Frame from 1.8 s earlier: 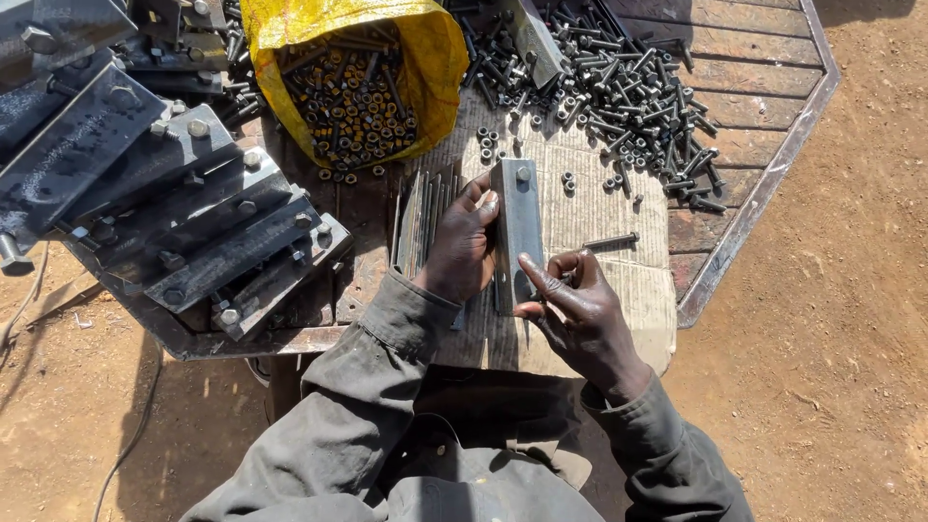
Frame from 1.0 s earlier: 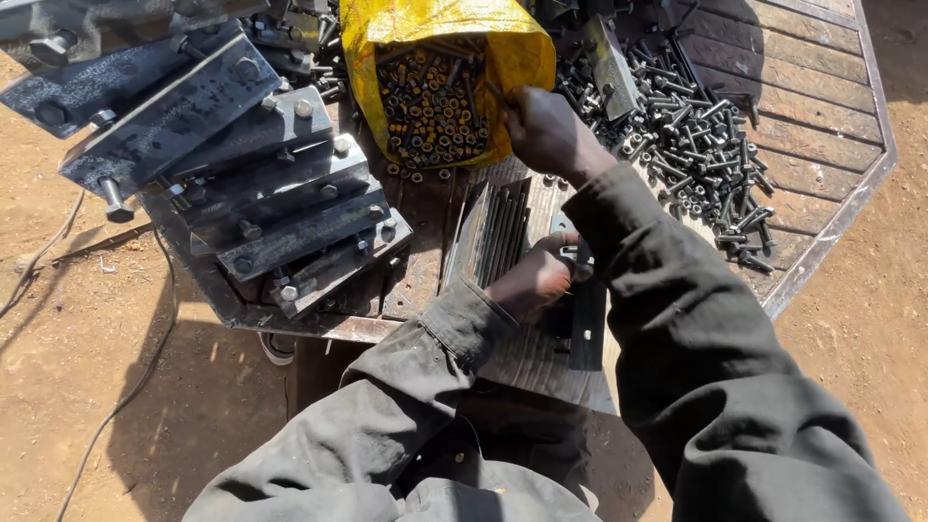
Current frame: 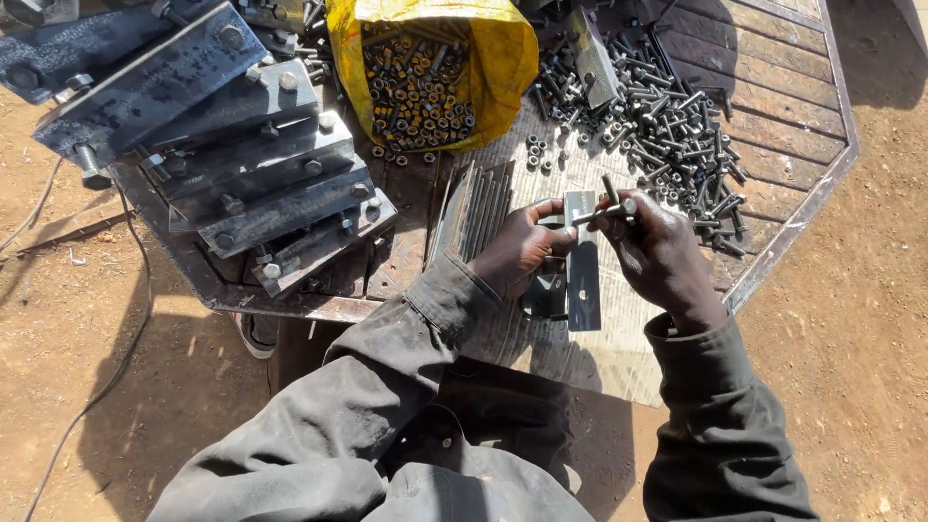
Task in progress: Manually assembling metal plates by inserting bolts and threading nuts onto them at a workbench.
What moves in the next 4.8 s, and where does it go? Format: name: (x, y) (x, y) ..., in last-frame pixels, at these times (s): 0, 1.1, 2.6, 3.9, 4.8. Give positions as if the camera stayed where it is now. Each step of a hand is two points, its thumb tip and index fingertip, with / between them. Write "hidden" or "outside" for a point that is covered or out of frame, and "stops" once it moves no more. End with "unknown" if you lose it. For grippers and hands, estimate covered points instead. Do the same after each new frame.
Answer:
grey steel angle bracket: (581, 261) (579, 240) (573, 61) stops
grey steel angle bracket: hidden hidden (559, 263) (558, 243) (560, 222)
long hex bolt: (606, 213) (574, 205) hidden hidden hidden
dark hex bolt: hidden hidden hidden (624, 193) (568, 163)
left hand: (579, 230)/(582, 214) (568, 210)/(572, 193) (581, 214)/(574, 210) (545, 202)/(554, 215) (552, 179)/(555, 192)
right hand: (599, 219)/(594, 205) (569, 288)/(569, 253) (566, 247)/(567, 265) (624, 191)/(629, 189) (595, 264)/(597, 240)

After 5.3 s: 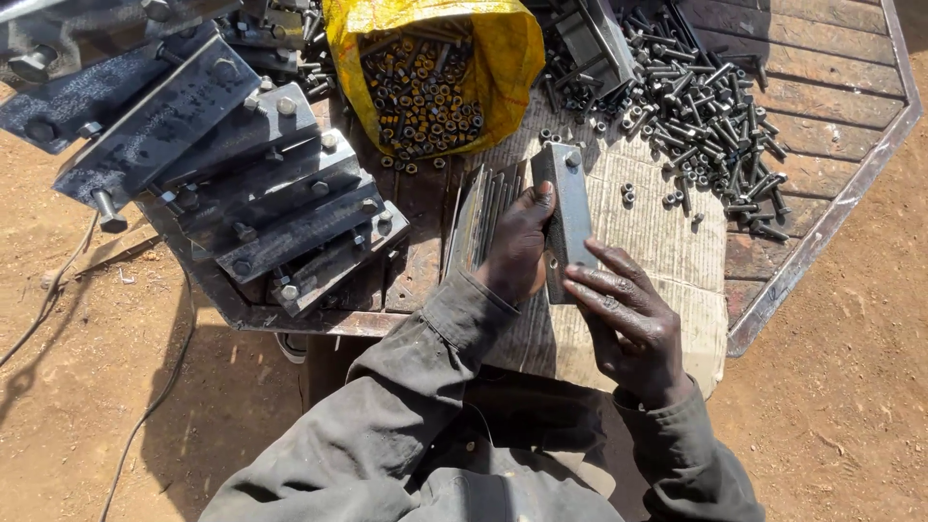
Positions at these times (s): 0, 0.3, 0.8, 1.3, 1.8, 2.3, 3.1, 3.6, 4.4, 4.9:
grey steel angle bracket: (567, 222) (567, 232) (583, 232) (598, 232) (597, 242) (595, 234) (582, 198) (699, 26) (668, 43) (668, 43)
dark hex bolt: (599, 287) (592, 292) (593, 295) (594, 298) (591, 307) (591, 300) (611, 287) hidden hidden hidden
long hex bolt: hidden hidden hidden (622, 184) (621, 200) (620, 217) hidden hidden hidden hidden
left hand: (551, 180)/(554, 198) (590, 192)/(570, 183) (586, 218)/(596, 211) (590, 214)/(593, 197) (605, 224)/(601, 207) (592, 216)/(594, 195) (578, 201)/(583, 183) (590, 197)/(598, 178) (528, 238)/(538, 231) (572, 284)/(581, 242)
right hand: (575, 294)/(560, 289) (561, 200)/(547, 181) (446, 54)/(453, 69) (594, 200)/(602, 200) (587, 200)/(595, 190) (628, 230)/(621, 210) (577, 251)/(581, 208) (692, 15)/(704, 15) (745, 153)/(755, 136) (717, 155)/(716, 146)

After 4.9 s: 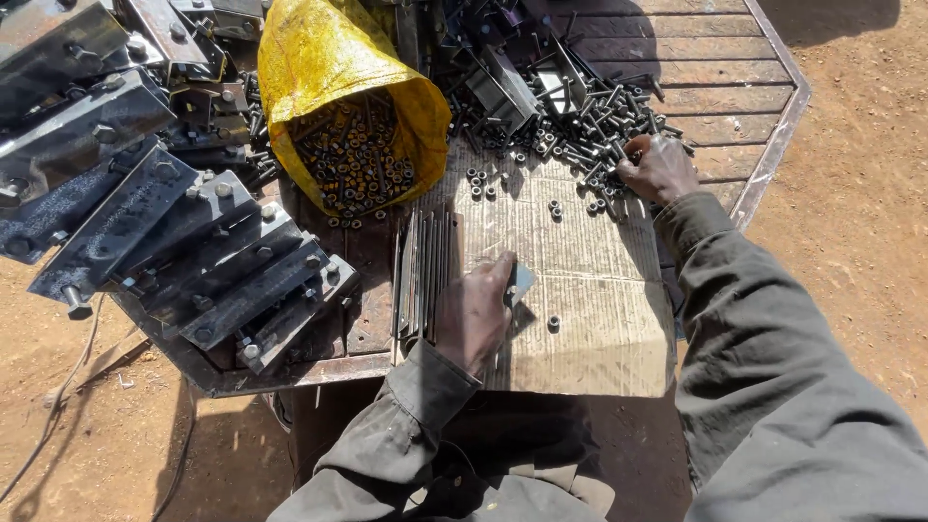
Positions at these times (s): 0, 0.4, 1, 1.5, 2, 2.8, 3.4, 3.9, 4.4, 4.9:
grey steel angle bracket: (515, 286) (496, 297) (492, 278) (490, 273) (477, 265) (454, 262) (521, 348) (501, 316) (478, 278) (490, 283)
dark hex bolt: (624, 152) (613, 156) (531, 223) (508, 222) (490, 212) (481, 208) hidden hidden (480, 233) (494, 233)
long hex bolt: hidden hidden hidden hidden hidden hidden hidden hidden (477, 195) (519, 237)
left hand: (516, 299)/(514, 260) (481, 240)/(518, 259) (502, 249)/(502, 239) (497, 248)/(501, 243) (499, 250)/(488, 242) (490, 242)/(477, 233) (537, 285)/(528, 288) (512, 273)/(506, 271) (501, 264)/(508, 241) (506, 276)/(516, 234)
right hand: (624, 162)/(623, 155) (623, 152)/(620, 151) (549, 216)/(541, 216) (548, 206)/(555, 191) (574, 226)/(572, 197) (497, 323)/(489, 272) (394, 153)/(398, 142) (355, 132)/(369, 135) (500, 172)/(524, 204) (543, 217)/(565, 226)

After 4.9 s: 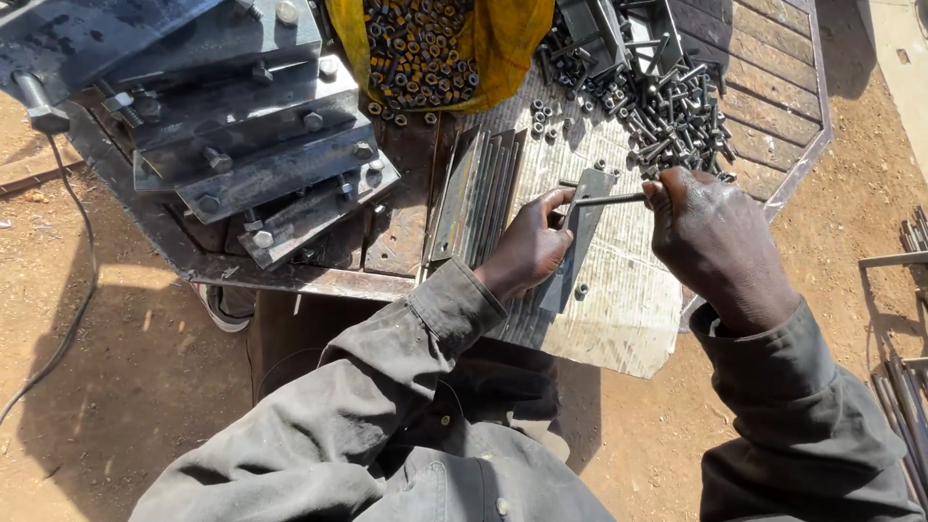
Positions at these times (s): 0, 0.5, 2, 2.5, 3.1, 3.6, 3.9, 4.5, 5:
grey steel angle bracket: (576, 241) (580, 245) (664, 69) (665, 5) (670, 15) stops
rusty steel angle bracket: hidden hidden hidden hidden (569, 197) (598, 178) (595, 168) (596, 178) (582, 196)
long hex bolt: (612, 200) (602, 179) hidden hidden hidden hidden hidden hidden hidden
handful of dark bolts: hidden hidden hidden hidden hidden hidden (658, 145) (684, 136) (674, 140)
left hand: (568, 235)/(590, 194) (575, 242)/(568, 182) (572, 194)/(564, 159) (583, 190)/(599, 176) (533, 207)/(519, 185) (626, 189)/(600, 162) (625, 186)/(600, 155) (625, 182)/(596, 164) (603, 187)/(591, 183)
right hand: (653, 187)/(668, 203) (606, 191)/(610, 180) (673, 125)/(680, 58) (667, 16)/(676, 12) (581, 183)/(573, 215) (657, 138)/(684, 153) (659, 166)/(684, 150) (684, 146)/(687, 129) (666, 148)/(671, 138)

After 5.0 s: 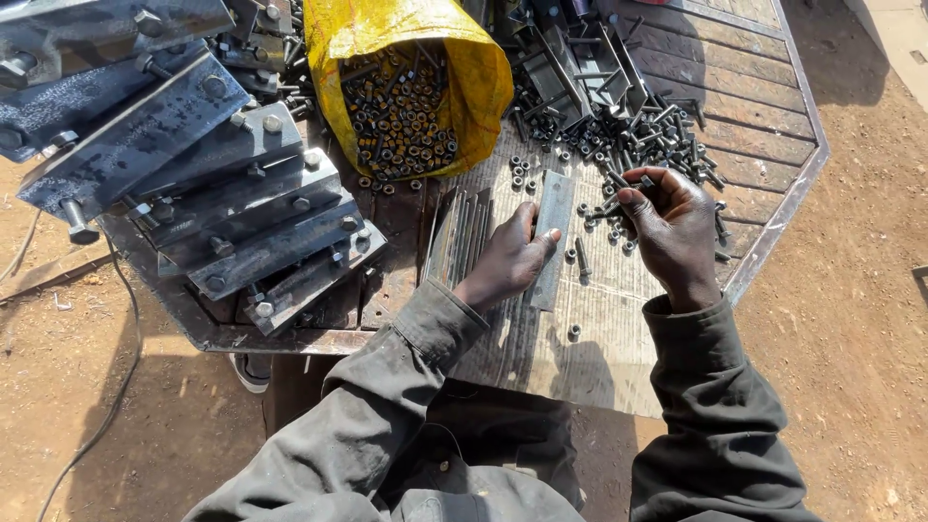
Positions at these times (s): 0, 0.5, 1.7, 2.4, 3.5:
rusty steel angle bracket: (548, 241) (559, 254) (548, 233) (555, 309) (549, 217)
handful of dark bolts: (626, 183) (592, 197) hidden hidden hidden
left hand: (565, 232)/(556, 228) (566, 245)/(569, 238) (545, 218)/(542, 219) (537, 248)/(542, 235) (529, 200)/(542, 191)
right hand: (619, 190)/(625, 180) (599, 178)/(601, 188) (563, 307)/(575, 210) (378, 82)/(372, 77) (621, 206)/(632, 222)

